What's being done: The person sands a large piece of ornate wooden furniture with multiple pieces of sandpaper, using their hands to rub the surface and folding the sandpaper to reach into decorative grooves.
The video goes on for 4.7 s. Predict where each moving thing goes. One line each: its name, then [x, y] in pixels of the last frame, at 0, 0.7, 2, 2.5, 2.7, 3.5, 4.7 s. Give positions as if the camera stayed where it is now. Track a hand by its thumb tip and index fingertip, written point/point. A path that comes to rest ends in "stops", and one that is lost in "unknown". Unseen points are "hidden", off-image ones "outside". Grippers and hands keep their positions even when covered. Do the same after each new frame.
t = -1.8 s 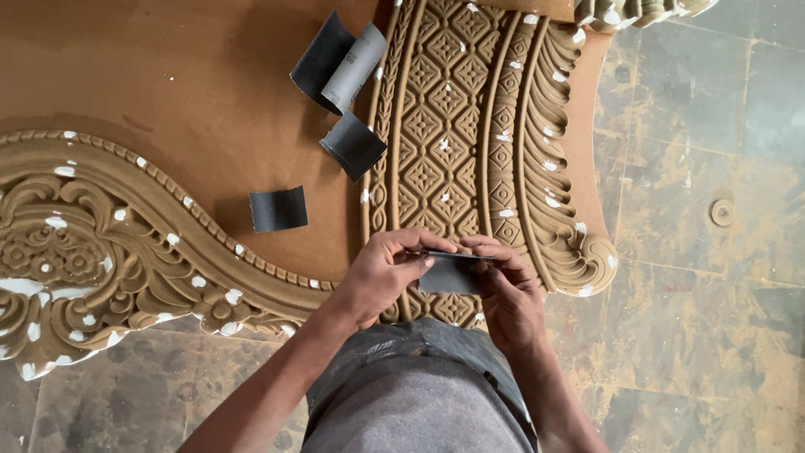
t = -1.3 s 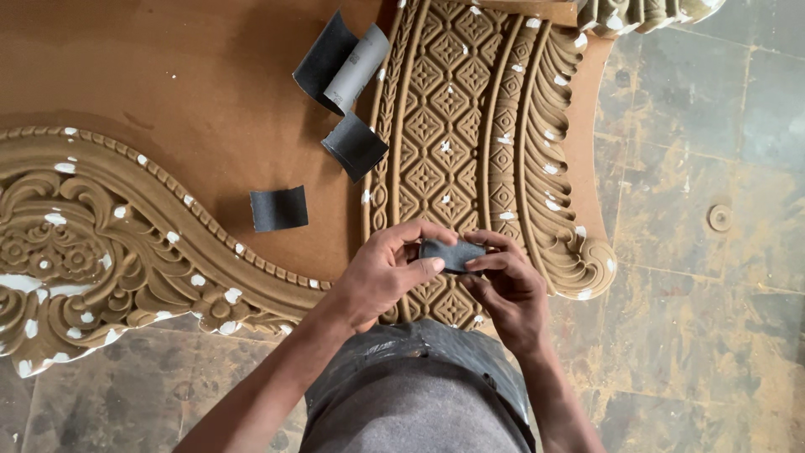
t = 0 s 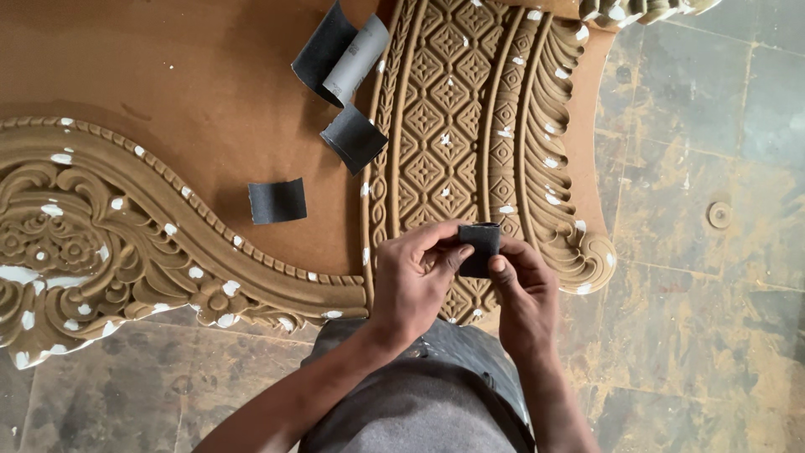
small dark sandpaper piece: [478, 249] [476, 270] [471, 232] [451, 242] [439, 240] [380, 221] [375, 210]
small dark sandpaper piece: [277, 200] [277, 200] [277, 200] [277, 200] [277, 200] [277, 200] [376, 237]
left hand: [468, 250]/[467, 226] [475, 262]/[478, 249] [462, 255]/[456, 272] [441, 261]/[435, 275] [433, 258]/[430, 268] [391, 247]/[382, 242] [354, 234]/[363, 235]
right hand: [497, 262]/[488, 243] [495, 251]/[486, 254] [485, 255]/[477, 266] [462, 263]/[454, 277] [449, 257]/[442, 276] [402, 280]/[411, 298] [418, 257]/[426, 228]

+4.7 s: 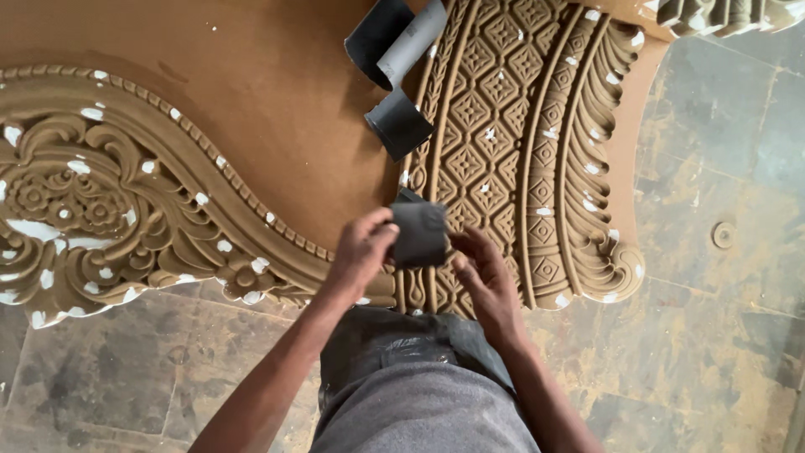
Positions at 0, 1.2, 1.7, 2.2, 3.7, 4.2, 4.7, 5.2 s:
small dark sandpaper piece: [419, 234] [479, 272] [479, 273] [482, 279] [485, 263] [488, 272] [494, 277] [505, 267]
left hand: [391, 227]/[399, 228] [471, 251]/[481, 240] [469, 268]/[481, 244] [473, 259]/[476, 243] [474, 239]/[467, 242] [484, 246]/[476, 255] [491, 243]/[481, 254] [494, 267]/[504, 229]
right hand: [459, 259]/[466, 230] [500, 271]/[488, 261] [494, 269]/[487, 252] [498, 266]/[488, 254] [494, 248]/[487, 252] [497, 250]/[495, 267] [487, 252]/[493, 268] [527, 244]/[510, 251]

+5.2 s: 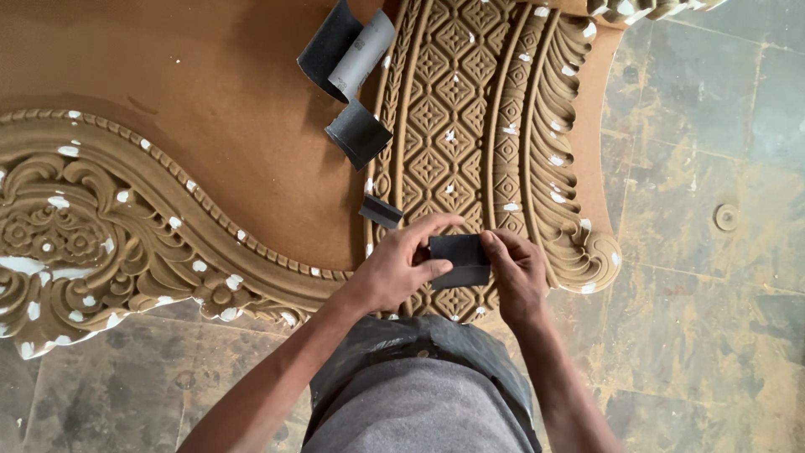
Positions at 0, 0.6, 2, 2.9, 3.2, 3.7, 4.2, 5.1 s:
small dark sandpaper piece: [459, 260] [454, 251] [455, 246] [466, 252] [461, 242] [455, 232] [465, 245] [407, 248]
left hand: [454, 261]/[463, 224] [440, 252]/[440, 214] [437, 248]/[450, 231] [451, 251]/[451, 235] [441, 244]/[442, 226] [448, 229]/[440, 222] [456, 244]/[448, 242] [400, 251]/[402, 261]
right hand: [490, 237]/[477, 246] [476, 250]/[463, 237] [486, 256]/[484, 244] [474, 255]/[475, 269] [466, 255]/[461, 253] [458, 242]/[465, 250] [479, 227]/[474, 246] [413, 257]/[415, 268]

